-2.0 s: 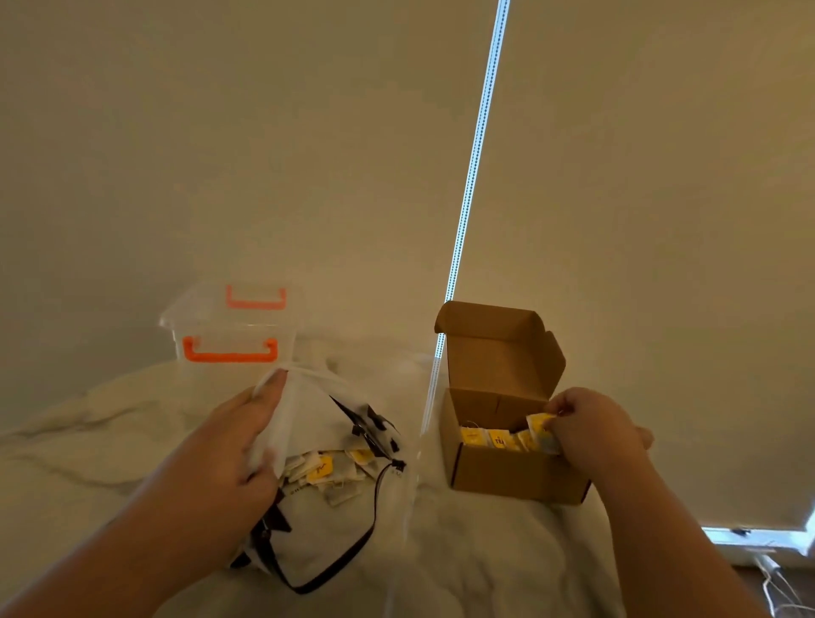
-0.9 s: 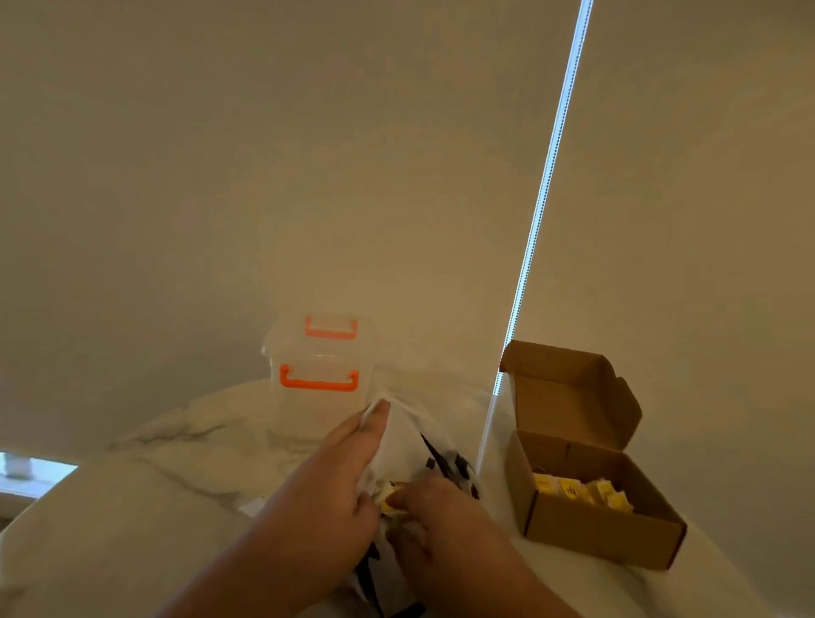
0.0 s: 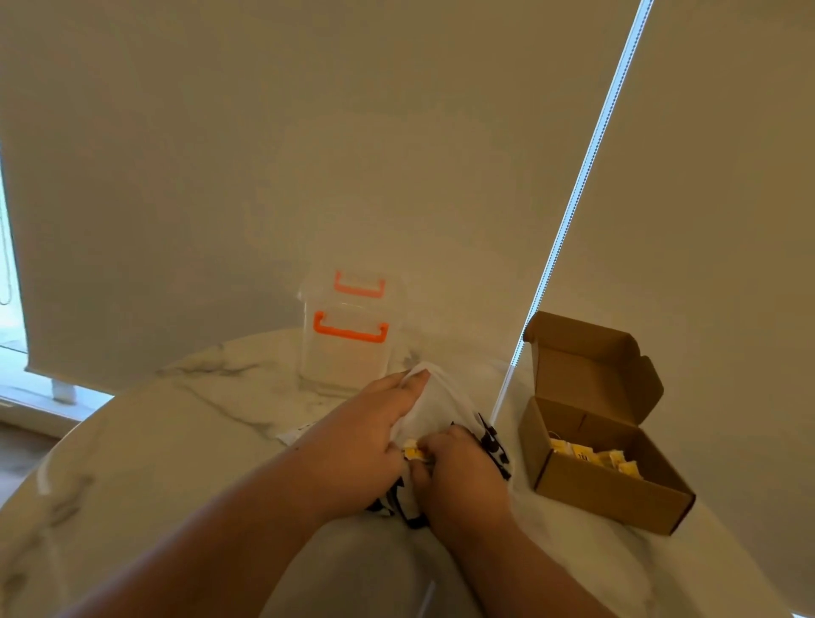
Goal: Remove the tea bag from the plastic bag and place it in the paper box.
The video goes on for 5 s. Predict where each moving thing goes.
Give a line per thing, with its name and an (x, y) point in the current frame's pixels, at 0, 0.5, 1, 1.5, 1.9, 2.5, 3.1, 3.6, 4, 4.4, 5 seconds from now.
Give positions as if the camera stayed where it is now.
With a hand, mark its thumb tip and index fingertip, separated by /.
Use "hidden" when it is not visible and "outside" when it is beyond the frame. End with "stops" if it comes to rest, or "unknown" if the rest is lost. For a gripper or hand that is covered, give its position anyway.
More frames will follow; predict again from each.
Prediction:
translucent plastic bag with black trim: (436, 427) (430, 415) (439, 439) (442, 444) (440, 441) (448, 399) (450, 399) (451, 402) (440, 401) (454, 430) (453, 431)
tea bag with yellow tag: (414, 454) (413, 445) (567, 398) (555, 440) hidden hidden hidden hidden hidden hidden hidden
tea bag with yellow tag: hidden hidden hidden hidden hidden hidden hidden (439, 451) (435, 446) (554, 387) (562, 447)
left hand: (395, 436)/(429, 359) (397, 427)/(420, 343) (395, 423)/(415, 339) (394, 428)/(421, 342) (397, 429)/(417, 338) (414, 421)/(449, 332) (402, 427)/(447, 351) (402, 424)/(441, 347) (394, 416)/(422, 334) (395, 427)/(423, 344) (391, 429)/(425, 348)
right hand: (415, 452)/(416, 455) (423, 438)/(415, 446) (587, 381)/(576, 393) (555, 423)/(569, 457) (581, 398)/(580, 440) (444, 451)/(444, 455) (440, 442)/(440, 440) (448, 453)/(441, 437) (443, 444)/(438, 443) (562, 390)/(566, 385) (581, 449)/(587, 442)

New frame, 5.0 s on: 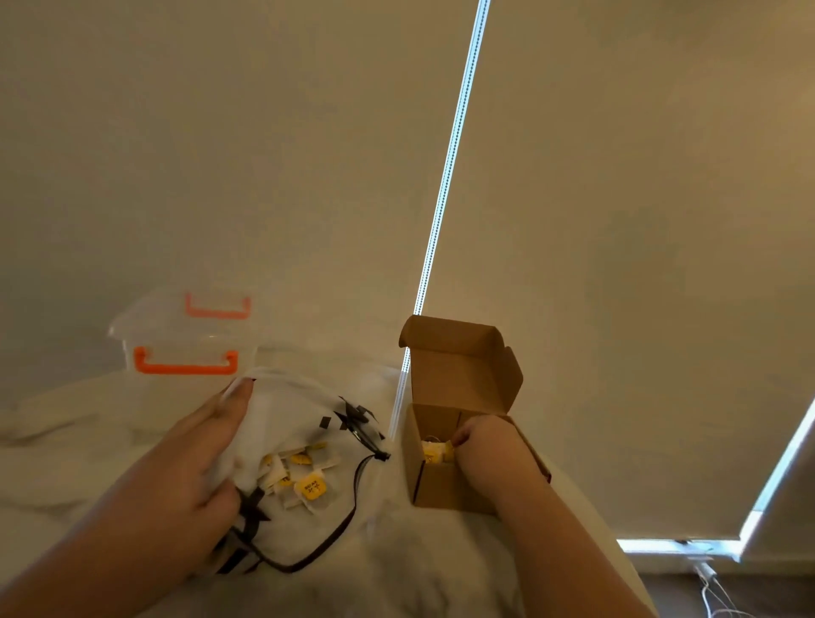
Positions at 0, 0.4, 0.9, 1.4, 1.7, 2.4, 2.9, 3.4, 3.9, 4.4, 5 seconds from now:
translucent plastic bag with black trim: (303, 469) (296, 469) (293, 448) (302, 454) (293, 460) (310, 468) (300, 463) (294, 437) (291, 435) (288, 442) (282, 448)
tea bag with yellow tag: (309, 487) (309, 487) (309, 487) (313, 485) (327, 474) (469, 453) hidden hidden hidden hidden hidden
left hand: (231, 480)/(258, 380) (234, 475)/(251, 373) (252, 487)/(283, 383) (258, 488)/(286, 385) (246, 476)/(261, 372) (238, 485)/(266, 380) (234, 474)/(251, 368) (240, 475)/(270, 368) (238, 475)/(274, 377) (236, 480)/(272, 379) (237, 467)/(249, 361)
right hand: (455, 450)/(463, 441) (451, 405)/(443, 400) (324, 497)/(325, 470) (313, 483)/(307, 480) (327, 469)/(316, 445) (484, 444)/(478, 440) (442, 396)/(430, 394) (304, 458)/(297, 478) (294, 464)/(298, 473) (285, 482)/(298, 466) (309, 457)/(297, 456)

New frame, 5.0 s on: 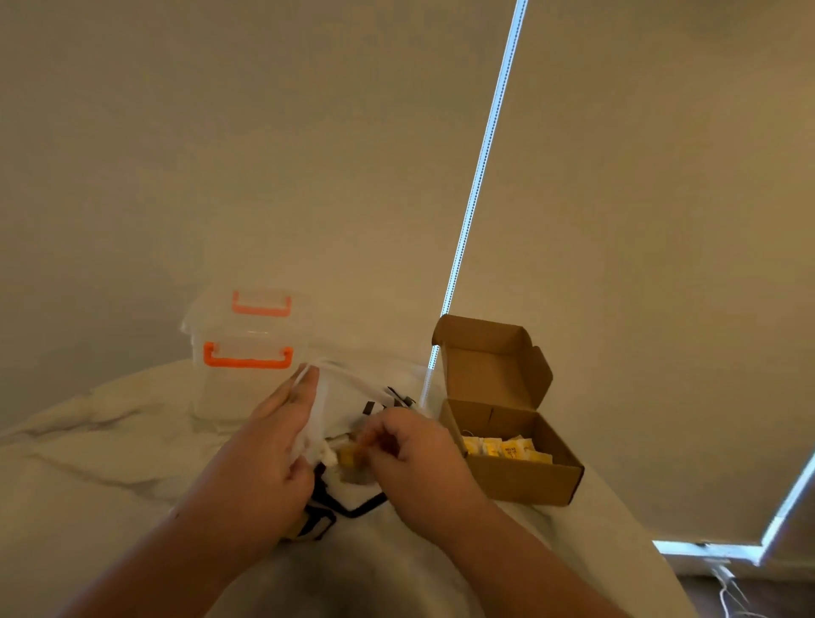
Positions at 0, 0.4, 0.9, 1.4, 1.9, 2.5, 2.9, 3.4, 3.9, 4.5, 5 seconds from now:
translucent plastic bag with black trim: (346, 436) (363, 448) (361, 448) (357, 439) (350, 431) (354, 434) (354, 435) (327, 421) (355, 445) (353, 452) (338, 448)
tea bag with yellow tag: (352, 460) (520, 418) (512, 444) hidden hidden hidden hidden hidden hidden hidden hidden
tea bag with yellow tag: hidden hidden hidden hidden hidden hidden (357, 455) (351, 442) (477, 425) hidden hidden
left hand: (307, 451)/(316, 356) (308, 455)/(320, 361) (305, 456)/(319, 359) (300, 452)/(312, 349) (303, 473)/(340, 371) (308, 477)/(342, 376) (310, 475)/(342, 376) (303, 434)/(293, 342) (293, 434)/(328, 362) (288, 445)/(323, 442) (297, 492)/(325, 390)
right hand: (367, 445)/(357, 444) (526, 403)/(523, 398) (522, 443)/(526, 438) (415, 386)/(415, 407) (353, 479)/(359, 452) (351, 463)/(359, 452) (365, 465)/(367, 447) (347, 436)/(336, 430) (480, 419)/(481, 413) (469, 360)/(465, 364) (345, 476)/(337, 489)

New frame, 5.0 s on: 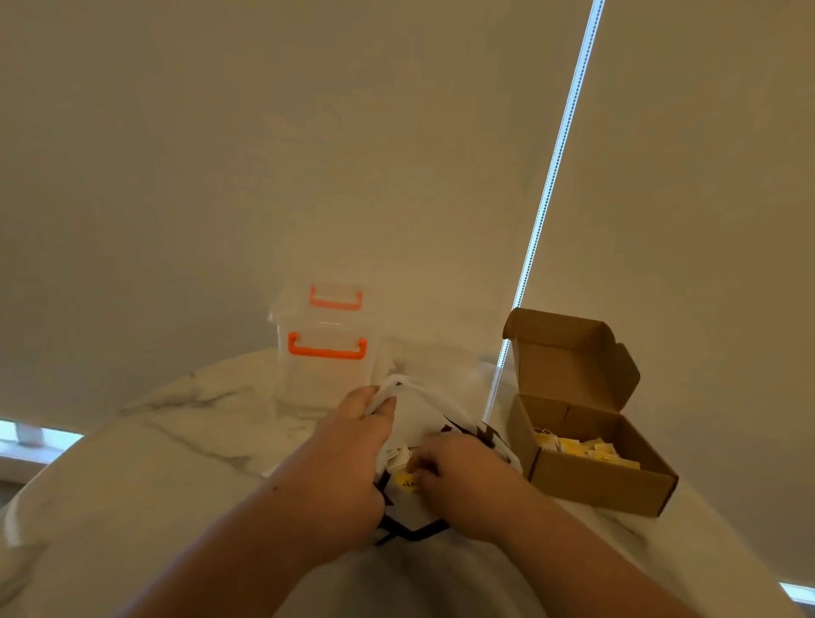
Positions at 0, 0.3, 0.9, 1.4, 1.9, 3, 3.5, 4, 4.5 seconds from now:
translucent plastic bag with black trim: (414, 440) (414, 442) (422, 441) (418, 445) (438, 449) (421, 410) (415, 400) stops
tea bag with yellow tag: (405, 479) (409, 479) (409, 481) (445, 435) (546, 421) hidden hidden hidden hidden
left hand: (374, 480)/(400, 381) (374, 477)/(407, 385) (384, 473)/(415, 390) (377, 458)/(387, 367) (380, 463)/(391, 371) (376, 443)/(397, 349) (376, 444)/(399, 360) (373, 445)/(400, 363) (370, 445)/(388, 350)
right hand: (419, 469)/(410, 480) (411, 479)/(416, 488) (419, 483)/(430, 493) (447, 427)/(449, 416) (560, 416)/(547, 407) (409, 429)/(403, 449) (399, 442)/(399, 432) (400, 424)/(409, 420) (412, 434)/(404, 435)

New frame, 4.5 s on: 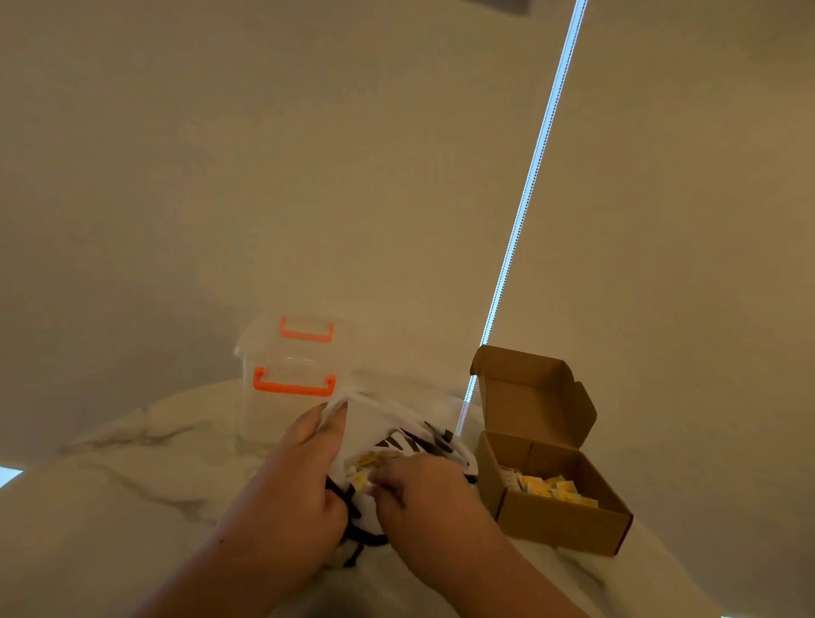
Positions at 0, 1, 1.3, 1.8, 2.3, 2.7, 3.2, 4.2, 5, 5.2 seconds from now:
translucent plastic bag with black trim: (379, 449) (394, 482) (399, 479) (397, 460) (392, 452) (391, 457) (387, 445) (400, 469) (409, 449) (403, 437)
tea bag with yellow tag: (363, 480) (510, 478) hidden hidden hidden hidden hidden hidden hidden hidden
tea bag with yellow tag: hidden hidden hidden hidden hidden hidden (365, 477) (550, 484) hidden hidden
left hand: (333, 492)/(357, 391) (340, 492)/(358, 397) (342, 489)/(356, 391) (353, 493)/(374, 395) (348, 492)/(371, 403) (355, 499)/(379, 413) (343, 489)/(362, 400) (348, 487)/(361, 388) (363, 498)/(388, 399) (362, 499)/(391, 399)
right hand: (378, 479)/(369, 479) (524, 464)/(511, 464) (510, 442)/(500, 454) (388, 497)/(386, 491) (391, 477)/(395, 474) (378, 463)/(392, 459) (380, 504)/(384, 485) (557, 453)/(558, 459) (374, 474)/(368, 470) (373, 467)/(376, 474)

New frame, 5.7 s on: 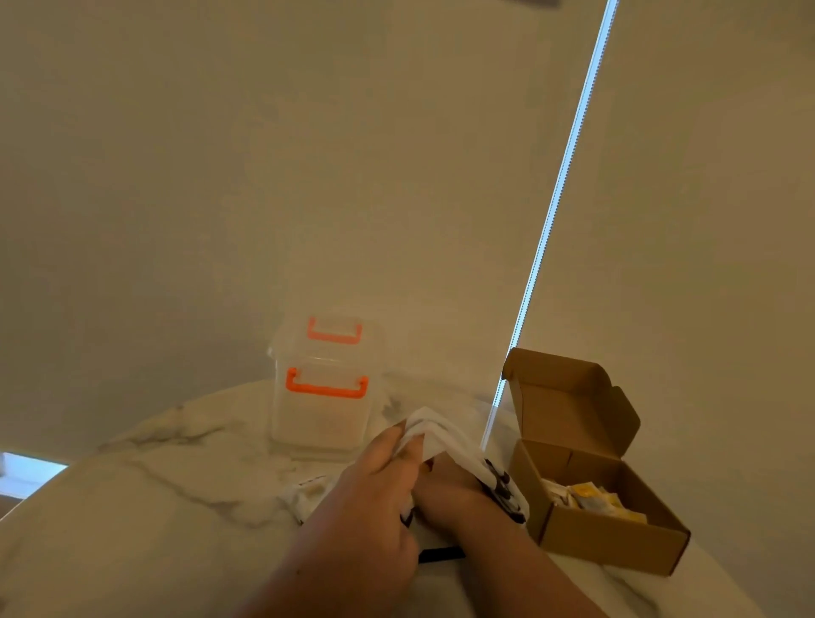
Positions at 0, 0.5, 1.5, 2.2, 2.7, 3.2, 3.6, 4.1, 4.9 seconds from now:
translucent plastic bag with black trim: (439, 449) (434, 441) (438, 474) (437, 456) (432, 453) (433, 461) (434, 456) (443, 481) (446, 481)
tea bag with yellow tag: hidden (403, 472) (583, 496) stops
tea bag with yellow tag: hidden hidden hidden hidden hidden hidden (417, 480) (601, 410) (632, 508)
left hand: (406, 499)/(427, 401) (383, 488)/(408, 391) (385, 489)/(403, 389) (395, 499)/(419, 395) (392, 501)/(411, 408) (393, 503)/(413, 408) (387, 494)/(409, 396) (380, 499)/(393, 395) (386, 494)/(401, 393)
right hand: (421, 477)/(422, 499) (417, 493)/(423, 493) (606, 462)/(606, 464) (429, 477)/(408, 479) (419, 492)/(414, 458) (421, 496)/(425, 503) (438, 525)/(434, 494) (601, 400)/(604, 396) (585, 389)/(578, 405)

